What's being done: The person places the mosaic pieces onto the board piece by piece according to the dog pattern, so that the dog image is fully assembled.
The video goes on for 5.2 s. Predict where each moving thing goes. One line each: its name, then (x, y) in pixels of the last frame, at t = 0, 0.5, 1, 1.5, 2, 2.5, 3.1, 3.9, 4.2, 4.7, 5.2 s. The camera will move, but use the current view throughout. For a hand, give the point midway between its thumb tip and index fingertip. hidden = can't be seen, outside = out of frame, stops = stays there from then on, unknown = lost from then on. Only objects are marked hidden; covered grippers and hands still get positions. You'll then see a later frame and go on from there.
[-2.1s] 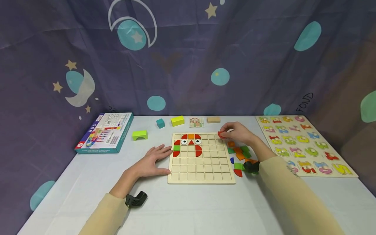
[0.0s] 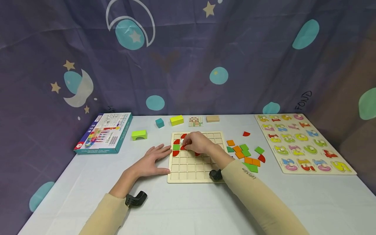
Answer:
red quarter-circle tile: (246, 134) (246, 134) (246, 134) (246, 134) (246, 134) (246, 133) (246, 133) (226, 138) (214, 141) (192, 147) (184, 153)
right hand: (189, 147) (189, 148) (188, 149) (191, 145) (220, 136) (246, 132) (250, 135) (232, 137) (220, 141) (198, 146) (190, 152)

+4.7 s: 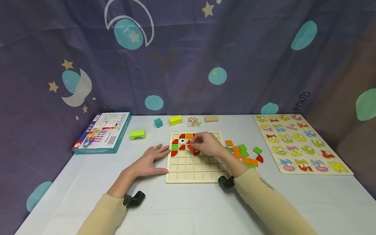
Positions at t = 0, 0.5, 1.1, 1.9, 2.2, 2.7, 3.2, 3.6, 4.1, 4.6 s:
red quarter-circle tile: (191, 148) (182, 153) stops
orange square tile: (238, 155) (238, 155) (238, 155) (238, 155) (238, 155) (238, 155) (238, 155) (238, 154) (237, 154) (215, 152)
right hand: (197, 146) (188, 152) (187, 154) (204, 146) (218, 146) (238, 152) (240, 158) (242, 157) (241, 153) (220, 151)

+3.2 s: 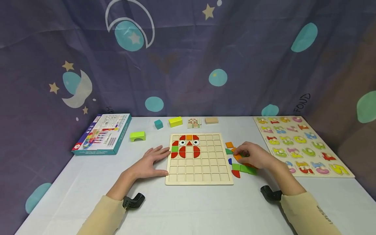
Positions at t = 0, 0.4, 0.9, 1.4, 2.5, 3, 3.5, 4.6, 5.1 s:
orange square tile: (238, 157) (238, 156) (237, 155) (215, 154) (190, 155) stops
right hand: (240, 160) (242, 158) (242, 155) (220, 153) (193, 153) (201, 150) (226, 145) (239, 151) (239, 151)

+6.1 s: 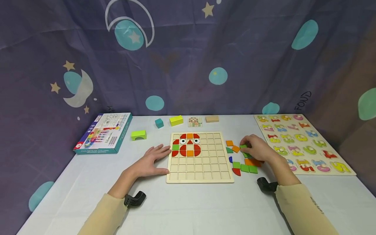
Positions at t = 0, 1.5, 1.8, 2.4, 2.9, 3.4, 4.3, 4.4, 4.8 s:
green square tile: (243, 147) (200, 152) (193, 155) (190, 160) stops
right hand: (246, 149) (204, 151) (198, 154) (194, 159) (203, 153) (230, 154) (240, 167) (240, 167) (242, 163)

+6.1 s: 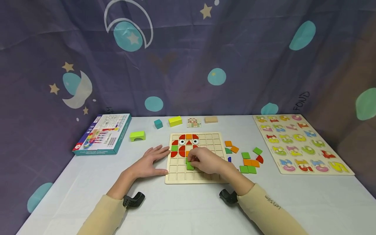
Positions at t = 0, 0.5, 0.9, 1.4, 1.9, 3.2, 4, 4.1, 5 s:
green square tile: (244, 169) (244, 169) (244, 169) (244, 169) (243, 168) (199, 170) (190, 176) stops
right hand: (194, 164) (193, 168) (210, 164) (238, 162) (246, 171) (203, 168) (192, 175) (193, 173) (228, 142)

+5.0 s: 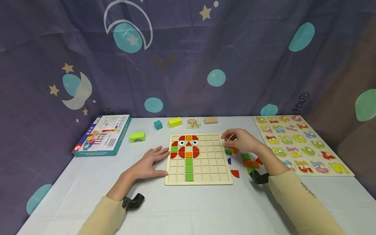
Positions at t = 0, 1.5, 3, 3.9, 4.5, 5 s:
orange square tile: hidden (209, 152) (197, 162) stops
right hand: (228, 143) (213, 151) (206, 156) (236, 150) (239, 152) (235, 150)

